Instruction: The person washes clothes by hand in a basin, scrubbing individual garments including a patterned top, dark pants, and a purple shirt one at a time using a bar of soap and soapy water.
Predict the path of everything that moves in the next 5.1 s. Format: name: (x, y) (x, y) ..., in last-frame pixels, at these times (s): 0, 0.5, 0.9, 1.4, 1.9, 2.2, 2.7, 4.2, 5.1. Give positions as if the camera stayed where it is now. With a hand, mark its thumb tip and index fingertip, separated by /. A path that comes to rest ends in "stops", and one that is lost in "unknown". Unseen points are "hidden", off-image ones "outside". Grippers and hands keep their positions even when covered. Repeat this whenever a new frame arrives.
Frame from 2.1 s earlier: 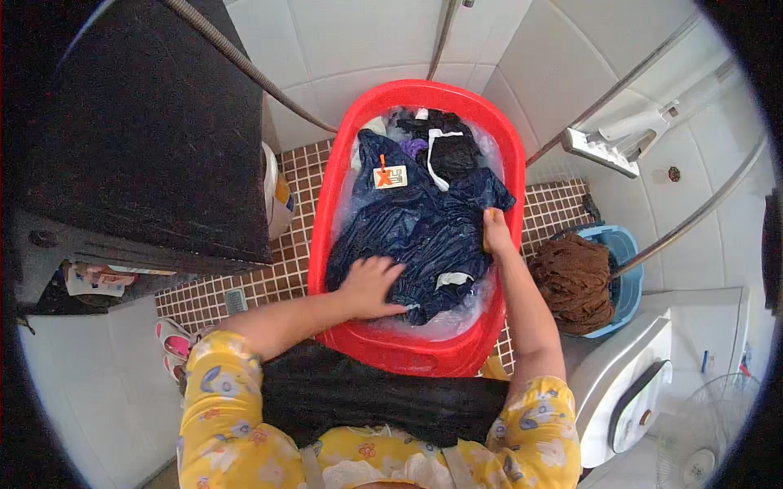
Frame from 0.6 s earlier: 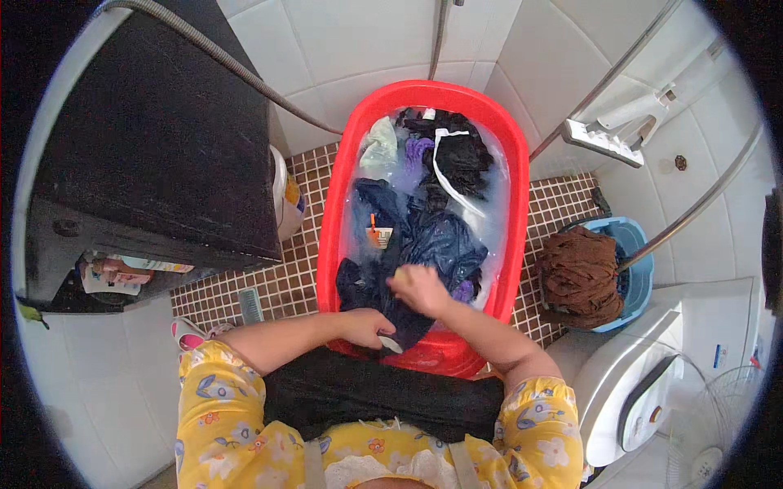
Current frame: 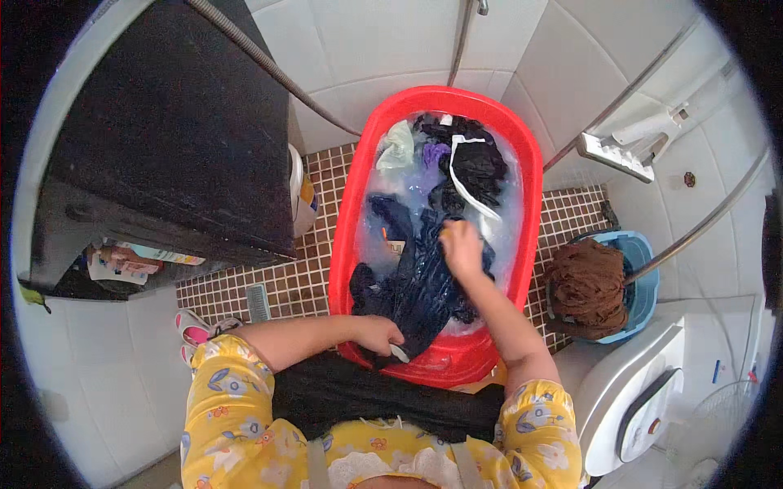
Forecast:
dark navy shorts: (418, 275) (416, 284) (419, 287) (437, 300) (441, 303) (442, 290) (421, 274) (419, 281) (426, 262)
yellow soap bar: (449, 225) (443, 218) (438, 213) (425, 252) (459, 241) (476, 235) (487, 249) hidden (416, 359)
left hand: (383, 354)/(386, 349) (385, 356)/(389, 349) (414, 310)/(408, 291) (424, 304)/(424, 278) (419, 339)/(416, 315) (416, 343)/(421, 294) (415, 263)/(418, 262) (425, 236)/(450, 251) (419, 220)/(439, 230)
right hand: (440, 240)/(445, 227) (405, 254)/(399, 244) (443, 221)/(445, 207) (425, 258)/(423, 242) (436, 266)/(431, 257) (469, 247)/(471, 238) (484, 254)/(489, 237) (444, 298)/(440, 283) (426, 344)/(424, 329)

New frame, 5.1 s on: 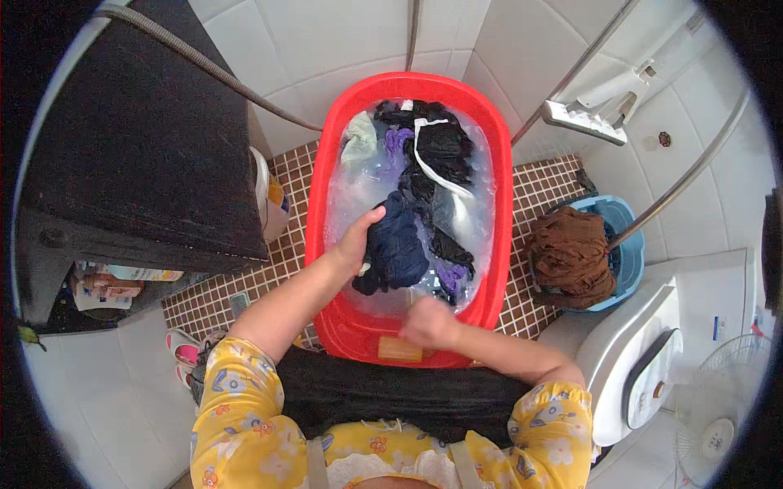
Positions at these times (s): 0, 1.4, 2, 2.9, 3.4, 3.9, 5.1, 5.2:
dark navy shorts: (395, 248) (431, 273) (437, 279) (420, 298) (449, 281) (417, 297) (417, 301) (410, 299)
left hand: (382, 206)/(405, 214) (423, 238)/(439, 248) (433, 242)/(449, 250) (425, 302)/(412, 294) (421, 315)/(412, 284) (413, 304)/(409, 295) (401, 309)/(408, 287) (398, 306)/(404, 292)
right hand: (409, 332)/(405, 317) (453, 212)/(451, 213) (443, 238)/(447, 234) (416, 286)/(421, 261) (471, 237)/(471, 238) (410, 303)/(423, 277) (421, 306)/(425, 295) (425, 303)/(428, 295)

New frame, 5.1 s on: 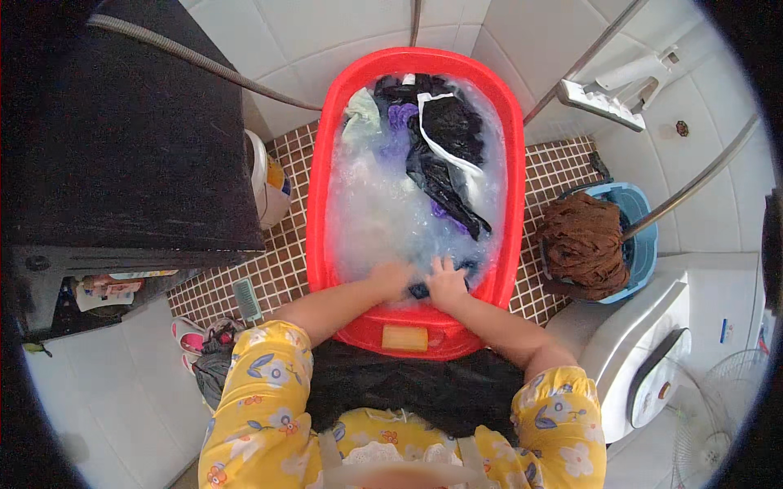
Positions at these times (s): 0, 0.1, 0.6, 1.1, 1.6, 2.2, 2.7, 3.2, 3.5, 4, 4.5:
dark navy shorts: (421, 286) (414, 284) (433, 272) (415, 285) (407, 266) (421, 235) (425, 234) (410, 236) (406, 238) (425, 246) (420, 245)
left hand: (404, 296)/(412, 272) (401, 292)/(407, 277) (390, 273)/(372, 271) (408, 297)/(409, 268) (387, 244)/(392, 257) (346, 172)/(346, 172) (305, 173)/(301, 163) (361, 269)/(388, 257) (367, 270)/(377, 266) (352, 251)/(350, 232) (344, 222)/(334, 206)
right hand: (425, 291)/(429, 279) (429, 288)/(433, 280) (450, 237)/(463, 226) (430, 291)/(428, 272) (436, 263)/(444, 240) (496, 181)/(500, 172) (525, 204)/(528, 190) (454, 279)/(440, 267) (441, 278)/(436, 266) (499, 220)/(494, 208) (497, 210)/(512, 210)

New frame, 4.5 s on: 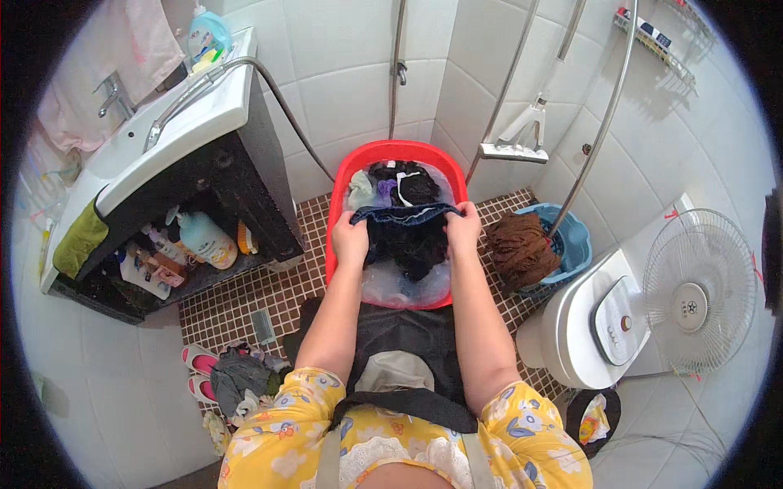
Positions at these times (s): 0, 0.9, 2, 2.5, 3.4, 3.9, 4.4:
dark navy shorts: (406, 236) (407, 235) (394, 206) (425, 216) (411, 224) (413, 231) (401, 217)
left hand: (366, 221)/(359, 215) (412, 213)/(407, 202) (336, 173)/(352, 171) (426, 254)/(401, 203) (410, 233)/(402, 208) (415, 251)/(410, 221) (389, 219)/(388, 204)
right hand: (446, 215)/(455, 213) (421, 205)/(427, 192) (431, 211)/(428, 204) (431, 207)/(437, 196) (420, 203)/(411, 196) (421, 206)/(412, 203) (448, 208)/(430, 206)

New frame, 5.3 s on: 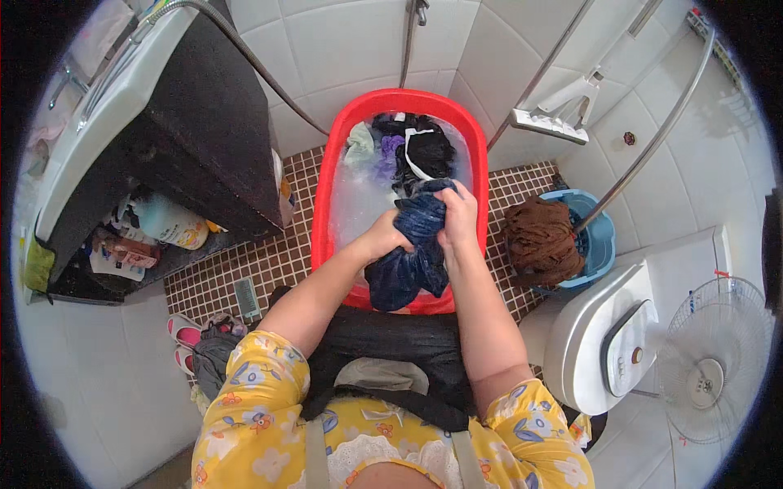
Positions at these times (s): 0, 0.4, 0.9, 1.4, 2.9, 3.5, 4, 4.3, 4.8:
dark navy shorts: (414, 242) (416, 246) (414, 230) (401, 192) (381, 174) (436, 177) (441, 194) (397, 172) (427, 202)
left hand: (413, 248)/(417, 227) (408, 254)/(423, 233) (405, 243)/(424, 210) (406, 202)/(407, 171) (372, 183)/(391, 161) (425, 203)/(407, 175) (420, 218)/(404, 192) (385, 192)/(376, 168) (420, 216)/(415, 175)
right hand: (438, 193)/(434, 184) (447, 197)/(436, 187) (468, 179)/(443, 166) (408, 244)/(388, 222) (410, 235)/(383, 220) (376, 229)/(394, 204) (366, 247)/(383, 219) (396, 240)/(410, 213) (442, 189)/(447, 173)

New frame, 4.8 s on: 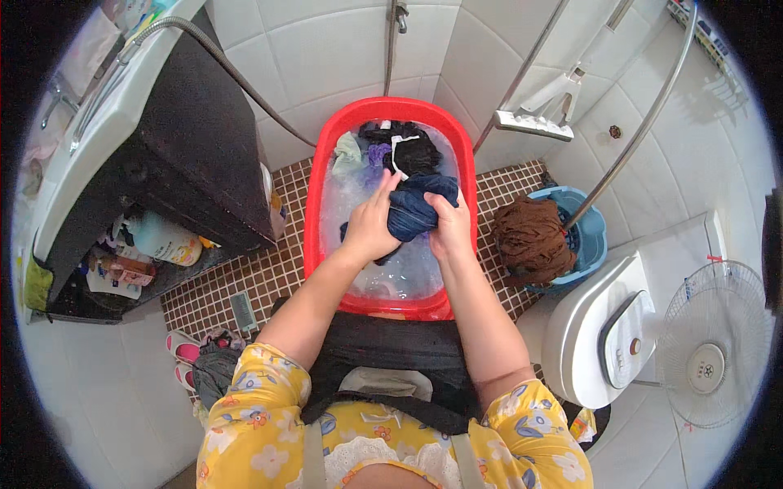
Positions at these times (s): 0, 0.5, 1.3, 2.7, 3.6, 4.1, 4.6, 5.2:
dark navy shorts: (414, 208) (410, 247) (403, 256) (229, 392) (260, 407) hidden hidden hidden
purple shirt: (377, 156) (377, 156) (377, 156) (377, 156) (377, 156) (377, 156) (377, 156) (399, 223)
pale pink patterned garment: hidden hidden hidden hidden hidden hidden (364, 275) (351, 255)
left hand: (408, 222)/(401, 182) (407, 254)/(417, 234) (386, 270)/(421, 246) (239, 408)/(208, 390) (271, 411)/(255, 401) (264, 374)/(261, 374) (371, 258)/(376, 239) (349, 222)/(348, 220)
right hand: (428, 194)/(433, 178) (431, 205)/(424, 187) (442, 213)/(426, 201) (440, 206)/(431, 204) (444, 223)/(440, 224) (434, 211)/(427, 210) (417, 208)/(414, 202) (413, 223)/(414, 217)

